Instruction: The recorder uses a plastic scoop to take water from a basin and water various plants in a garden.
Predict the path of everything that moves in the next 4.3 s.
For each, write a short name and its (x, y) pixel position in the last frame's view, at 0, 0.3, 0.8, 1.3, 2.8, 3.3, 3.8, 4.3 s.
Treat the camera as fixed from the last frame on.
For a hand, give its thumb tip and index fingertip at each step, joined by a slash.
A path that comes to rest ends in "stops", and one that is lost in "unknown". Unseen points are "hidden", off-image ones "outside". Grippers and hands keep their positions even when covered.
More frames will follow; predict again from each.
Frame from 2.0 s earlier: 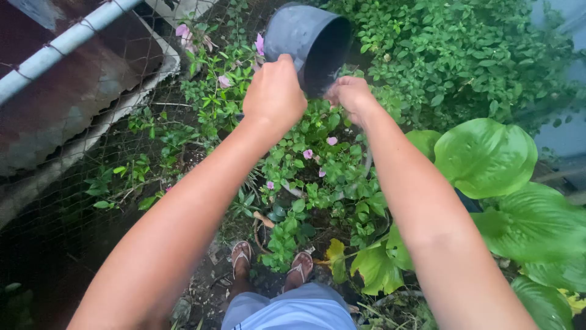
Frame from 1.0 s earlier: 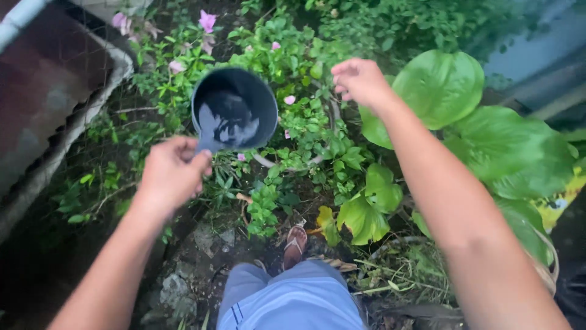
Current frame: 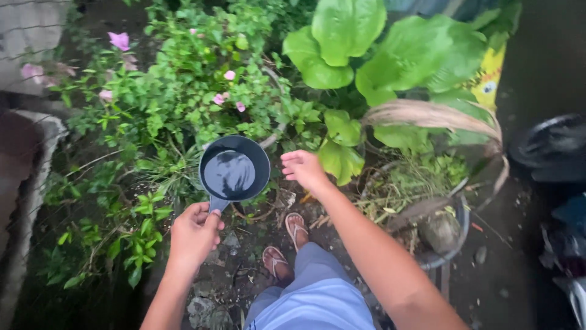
dark plastic scoop with handle: (233, 171) (251, 174) (291, 145) (304, 112) (294, 112) (313, 77) (342, 57) (372, 69)
left hand: (218, 211)/(217, 208) (235, 214)/(231, 210) (278, 182)/(275, 179) (302, 146)/(298, 145) (293, 144)/(289, 143) (314, 102)/(307, 102) (342, 81)/(335, 79) (368, 91)/(363, 91)
right hand: (288, 162)/(283, 158) (291, 178)/(286, 172) (315, 158)/(309, 153) (327, 123)/(319, 120) (325, 101)/(311, 100) (363, 63)/(341, 47) (390, 50)/(373, 34) (418, 61)/(405, 54)

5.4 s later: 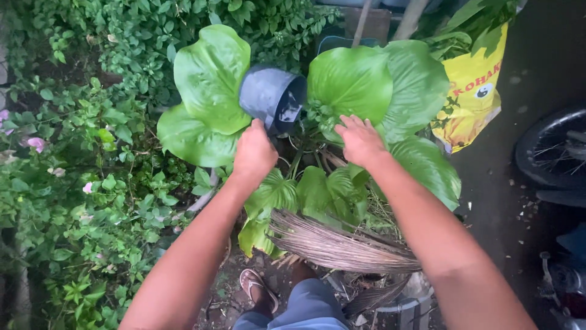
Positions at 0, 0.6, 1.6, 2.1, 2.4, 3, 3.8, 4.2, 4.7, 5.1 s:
dark plastic scoop with handle: (273, 98) (274, 87) (273, 123) (213, 221) (190, 276) (204, 324) outside outside outside outside
left hand: (264, 144)/(261, 131) (270, 142)/(263, 121) (255, 165)/(250, 149) (188, 269)/(193, 256) (163, 320)/(169, 307) outside outside outside outside outside
right hand: (350, 151)/(337, 126) (351, 152)/(340, 126) (340, 147)/(336, 129) (296, 231)/(294, 220) (234, 311)/(231, 300) outside outside outside outside outside

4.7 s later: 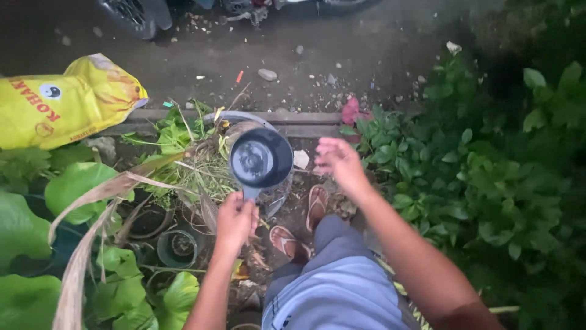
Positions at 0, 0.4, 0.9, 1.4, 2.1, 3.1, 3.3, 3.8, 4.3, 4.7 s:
dark plastic scoop with handle: (261, 159) (294, 115) outside outside (338, 56) (177, 203) (164, 205) (180, 193) (191, 155) (206, 112)
left hand: (251, 201)/(252, 198) (280, 150)/(281, 150) (327, 19)/(324, 24) outside (315, 57)/(315, 59) (154, 214)/(158, 214) (141, 220)/(145, 219) (166, 206)/(167, 208) (176, 166)/(176, 168) (191, 124)/(191, 126)
right hand: (325, 153)/(321, 140) (346, 102)/(341, 95) outside outside (355, 58)/(356, 58) (181, 193)/(188, 190) (167, 203)/(173, 199) (178, 198)/(181, 195) (194, 152)/(196, 149) (210, 113)/(212, 111)

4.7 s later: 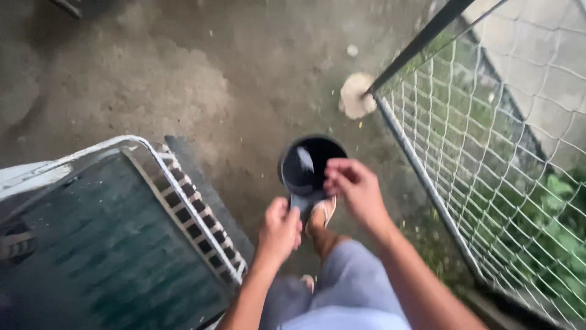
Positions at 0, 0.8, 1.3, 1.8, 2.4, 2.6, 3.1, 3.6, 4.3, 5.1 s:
dark plastic scoop with handle: (312, 169) outside outside outside outside outside outside outside outside outside
left hand: (296, 210)/(295, 212) outside/(250, 6) outside outside outside outside outside outside outside outside
right hand: (331, 172)/(329, 163) outside outside outside outside outside outside outside outside outside

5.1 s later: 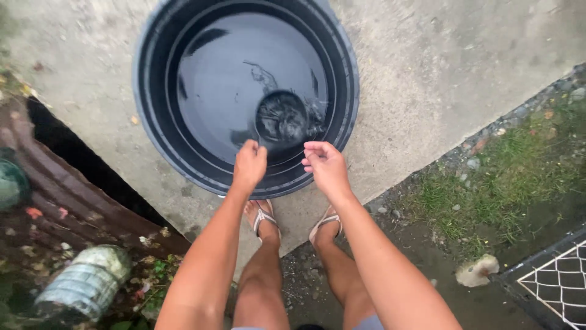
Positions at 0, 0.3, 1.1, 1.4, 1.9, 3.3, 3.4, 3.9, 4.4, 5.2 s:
dark plastic scoop with handle: (280, 120) (296, 141) (560, 195) outside outside outside outside outside outside hidden
left hand: (260, 147)/(257, 149) (267, 177)/(266, 183) (484, 233)/(470, 240) outside outside outside outside outside outside unknown
right hand: (308, 150)/(305, 145) (327, 164)/(324, 155) outside outside outside outside outside outside outside outside

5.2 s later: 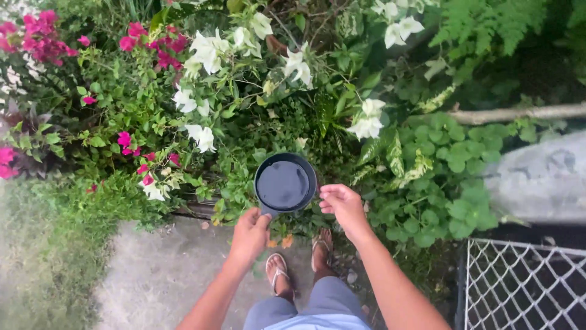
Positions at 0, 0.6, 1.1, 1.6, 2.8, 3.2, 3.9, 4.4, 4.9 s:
dark plastic scoop with handle: (285, 184) (297, 144) (298, 119) (298, 113) (298, 115) (295, 111) (306, 148) (350, 176) (440, 143)
left hand: (268, 216)/(266, 225) (285, 173)/(284, 181) (288, 146)/(280, 150) (295, 132)/(285, 134) (296, 131)/(286, 134) (297, 129)/(287, 131) (290, 172)/(289, 176) (326, 196)/(326, 199) (420, 159)/(411, 157)
right hand: (327, 195)/(323, 191) (356, 126)/(345, 114) (363, 101)/(359, 98) (360, 104)/(355, 100) (357, 108)/(356, 102) (359, 107)/(356, 102) (335, 178)/(332, 168) (367, 218)/(365, 211) (435, 167)/(429, 165)

